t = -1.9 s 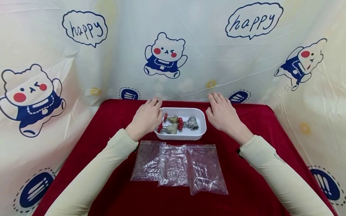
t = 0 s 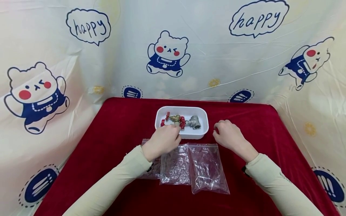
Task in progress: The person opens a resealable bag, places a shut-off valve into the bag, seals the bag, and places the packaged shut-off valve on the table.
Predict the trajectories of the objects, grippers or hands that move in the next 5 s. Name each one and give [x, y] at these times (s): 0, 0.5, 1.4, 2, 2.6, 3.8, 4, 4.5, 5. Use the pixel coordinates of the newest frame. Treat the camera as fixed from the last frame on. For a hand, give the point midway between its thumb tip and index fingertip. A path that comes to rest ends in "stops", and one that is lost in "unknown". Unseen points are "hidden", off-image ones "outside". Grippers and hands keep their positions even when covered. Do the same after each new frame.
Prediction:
left hand: [174, 135] [178, 147] [184, 164] [187, 167] [189, 170] [193, 168] stops
right hand: [211, 132] [208, 140] [201, 147] [200, 147] [202, 146] [202, 144] [202, 143] [203, 142] [207, 143]

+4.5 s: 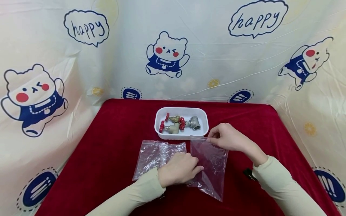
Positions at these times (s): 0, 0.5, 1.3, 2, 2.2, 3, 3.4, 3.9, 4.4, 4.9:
clear resealable plastic bag: [209, 166] [212, 166] [218, 156] [207, 149] [200, 150] [197, 151] stops
left hand: [192, 170] [194, 171] [196, 169] [197, 141] [196, 137] [193, 137] stops
right hand: [203, 143] [208, 144] [217, 140] [203, 139] [201, 140] [194, 142] [192, 141] [190, 137] [191, 139] [193, 141]

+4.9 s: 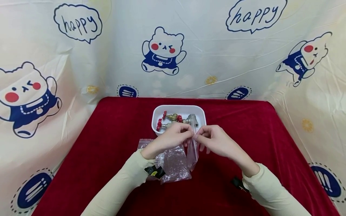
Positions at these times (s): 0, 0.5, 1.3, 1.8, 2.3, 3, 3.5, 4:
clear resealable plastic bag: [192, 149] [192, 149] [193, 149] [192, 149] [193, 149] [193, 150] [197, 151] [200, 151]
left hand: [188, 136] [189, 137] [189, 138] [190, 137] [188, 138] [185, 137] [181, 135] [195, 142]

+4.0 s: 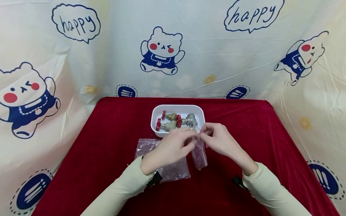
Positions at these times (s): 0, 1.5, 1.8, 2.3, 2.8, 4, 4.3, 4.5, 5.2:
clear resealable plastic bag: [199, 150] [199, 149] [199, 149] [201, 148] [198, 149] [197, 143] [195, 150] [195, 149] [197, 148]
left hand: [193, 141] [190, 139] [188, 138] [185, 137] [197, 136] [193, 137] [196, 136] stops
right hand: [195, 136] [195, 143] [198, 144] [203, 143] [198, 141] [202, 145] [201, 145] [201, 146] [191, 155]

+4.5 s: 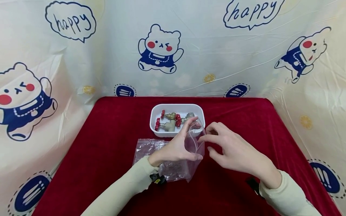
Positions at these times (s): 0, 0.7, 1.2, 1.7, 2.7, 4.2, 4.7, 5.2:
right hand: [200, 147] [191, 157] [191, 154] [191, 155] [198, 148] [194, 97] [190, 106] [188, 115]

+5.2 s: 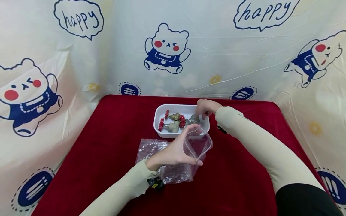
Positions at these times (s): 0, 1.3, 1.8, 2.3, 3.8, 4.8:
clear resealable plastic bag: [197, 150] [196, 149] [196, 148] [196, 148] [197, 145] [200, 142]
silver shut-off valve with red handwheel: [191, 120] [190, 120] [190, 120] [191, 120] [195, 106] [206, 97]
left hand: [196, 144] [195, 142] [195, 141] [194, 141] [196, 139] [199, 135]
right hand: [193, 116] [192, 122] [191, 119] [192, 121] [193, 102] [204, 90]

